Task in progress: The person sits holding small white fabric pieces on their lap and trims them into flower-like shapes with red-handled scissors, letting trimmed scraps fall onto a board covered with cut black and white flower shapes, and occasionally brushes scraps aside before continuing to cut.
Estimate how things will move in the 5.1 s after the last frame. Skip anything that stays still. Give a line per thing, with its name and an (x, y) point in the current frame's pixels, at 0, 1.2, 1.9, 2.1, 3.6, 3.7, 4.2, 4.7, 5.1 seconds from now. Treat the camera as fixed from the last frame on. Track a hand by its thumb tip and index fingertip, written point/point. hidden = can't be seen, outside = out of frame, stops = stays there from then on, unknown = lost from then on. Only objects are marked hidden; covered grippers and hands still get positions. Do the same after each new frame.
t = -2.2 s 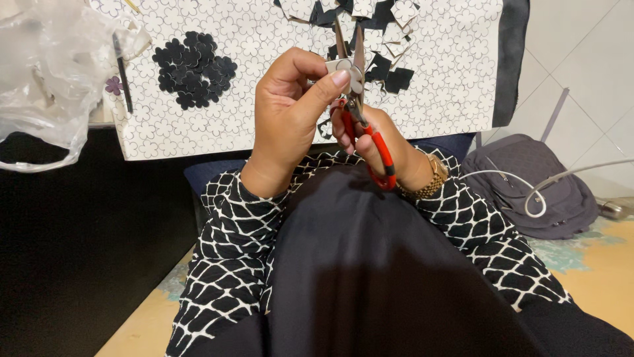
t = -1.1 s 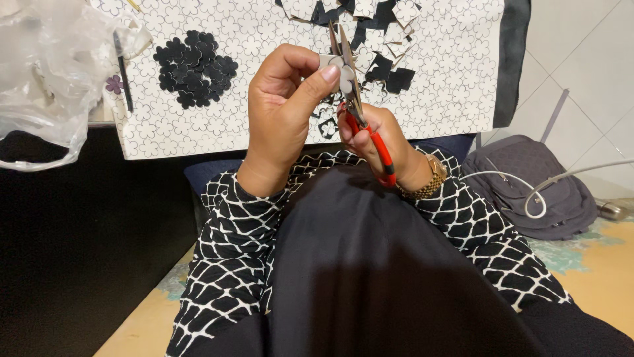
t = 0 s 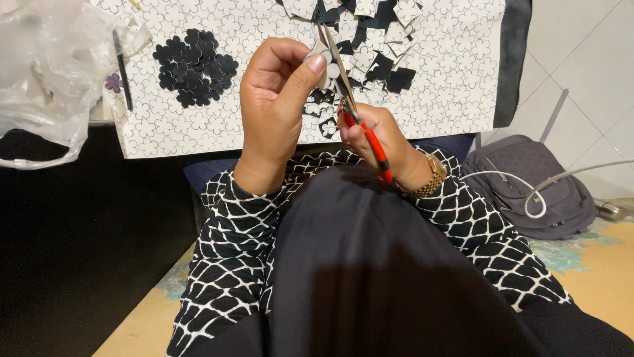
small flower cutout, white with black back: (323, 62) (318, 58) (327, 58) (326, 58) (325, 61) (323, 61) (316, 58) (314, 57) (310, 52)
right hand: (355, 132)/(347, 139) (351, 137)/(329, 120) (353, 131)/(330, 117) (353, 130)/(333, 122) (361, 134)/(336, 125) (360, 134)/(341, 130) (356, 132)/(346, 136) stops

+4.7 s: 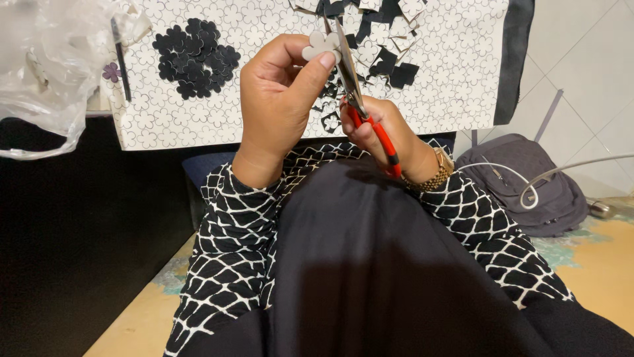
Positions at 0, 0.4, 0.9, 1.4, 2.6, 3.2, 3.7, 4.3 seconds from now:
red-handled scissors: (357, 101) (356, 102) (356, 102) (355, 102) (354, 104) (358, 109) (362, 106) (364, 120)
small flower cutout, white with black back: (322, 47) (318, 41) (320, 39) (322, 41) (336, 51) (340, 62) (344, 66) (335, 75)
left hand: (326, 60)/(326, 58) (322, 55)/(322, 54) (322, 56)/(322, 62) (318, 52)/(314, 44) (324, 59)/(318, 55) (335, 69)/(326, 63) (342, 78)/(333, 67) (328, 86)/(326, 87)
right hand: (362, 128)/(352, 132) (363, 129)/(352, 131) (361, 129)/(351, 133) (360, 126)/(354, 134) (365, 133)/(347, 135) (369, 133)/(330, 113) (376, 134)/(335, 123) (378, 160)/(340, 137)

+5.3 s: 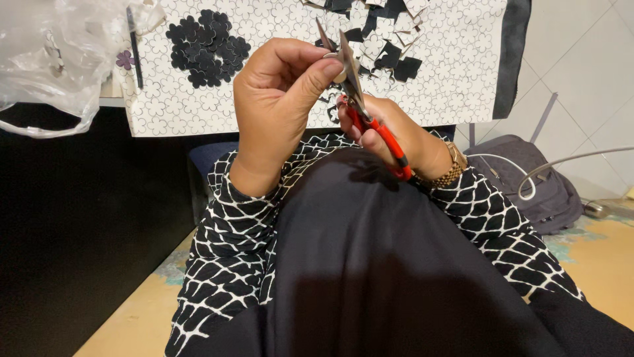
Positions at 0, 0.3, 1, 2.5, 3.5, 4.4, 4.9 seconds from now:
red-handled scissors: (359, 105) (357, 105) (360, 102) (359, 96) (353, 97) (355, 95) (397, 62)
small flower cutout, white with black back: (336, 67) (333, 67) (342, 66) (346, 55) (326, 58) (322, 49) (329, 64)
left hand: (331, 68)/(323, 58) (329, 69)/(321, 59) (335, 72)/(331, 68) (340, 64)/(335, 66) (318, 56)/(314, 57) (313, 42)/(310, 39) (328, 66)/(327, 63)
right hand: (368, 136)/(343, 123) (366, 135)/(346, 129) (373, 131)/(344, 123) (366, 122)/(346, 122) (359, 121)/(351, 129) (360, 116)/(358, 131) (398, 72)/(383, 95)

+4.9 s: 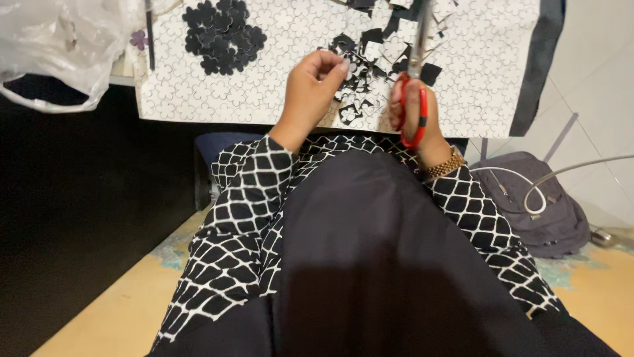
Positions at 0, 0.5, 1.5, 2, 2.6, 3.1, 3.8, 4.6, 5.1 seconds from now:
red-handled scissors: (415, 69) (438, 73) (441, 73) stops
small flower cutout, white with black back: (344, 64) (240, 12) (259, 14) (264, 17) stops
left hand: (342, 66)/(342, 62) (244, 19)/(243, 22) (270, 26)/(251, 8) (272, 24)/(257, 9) (271, 23)/(257, 16) (270, 26)/(258, 13) (274, 32)/(246, 8) (274, 27)/(249, 11) (272, 24)/(253, 4)
right hand: (414, 80)/(397, 101) (444, 73)/(416, 93) stops

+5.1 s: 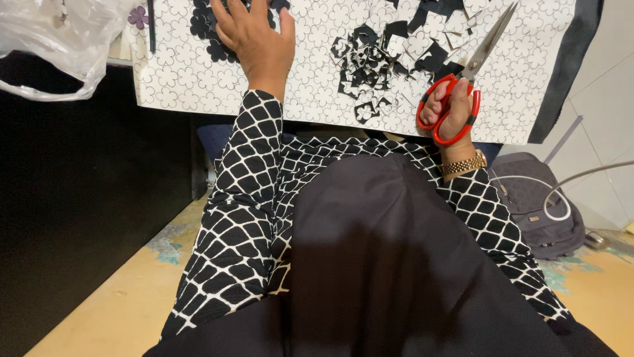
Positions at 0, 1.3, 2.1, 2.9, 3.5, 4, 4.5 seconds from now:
red-handled scissors: (467, 74) (466, 74) (463, 81) (493, 48) (580, 92) (413, 52) (414, 74)
white fabric square with flower outline: hidden hidden hidden (435, 48) (443, 74) (387, 52) (381, 56)
left hand: (286, 11)/outside (307, 28)/(309, 21) (385, 21)/(382, 18) (415, 53)/(432, 45) (432, 96)/(430, 86) (387, 66)/(391, 47) (373, 70)/(375, 58)
right hand: (472, 75)/(440, 94) (470, 76)/(439, 94) (462, 75)/(435, 95) (474, 46)/(455, 50) (473, 96)/(502, 94) (430, 81)/(454, 56) (402, 102)/(440, 72)

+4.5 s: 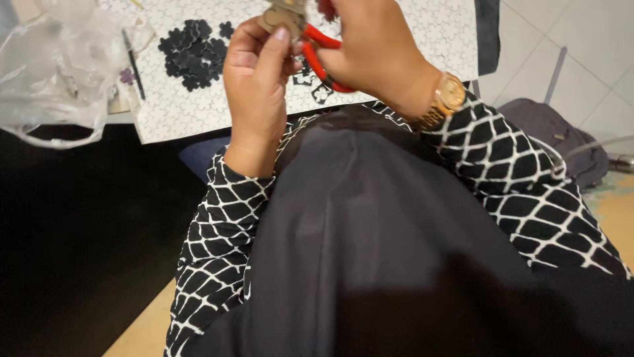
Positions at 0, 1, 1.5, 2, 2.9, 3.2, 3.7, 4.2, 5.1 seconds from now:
red-handled scissors: (309, 25) (334, 63) (335, 63) (333, 59) (328, 63) (328, 65) stops
white fabric square with flower outline: (280, 21) (299, 10) (299, 7) (296, 7) (283, 6) (281, 5) (281, 8) (283, 6) (290, 12)
left hand: (279, 33)/(279, 24) (298, 29)/(297, 31) (299, 26)/(298, 30) (294, 27)/(297, 32) (284, 24)/(284, 21) (281, 21)/(280, 17) (274, 21)/(273, 10) (270, 21)/(264, 9) (283, 26)/(279, 16)
right hand: (313, 51)/(326, 15) (337, 93)/(318, 83) (335, 89)/(320, 90) (336, 83)/(323, 92) (335, 87)/(329, 101) (335, 88)/(332, 102) (334, 90)/(334, 106) (330, 92)/(337, 109) (333, 90)/(327, 103)

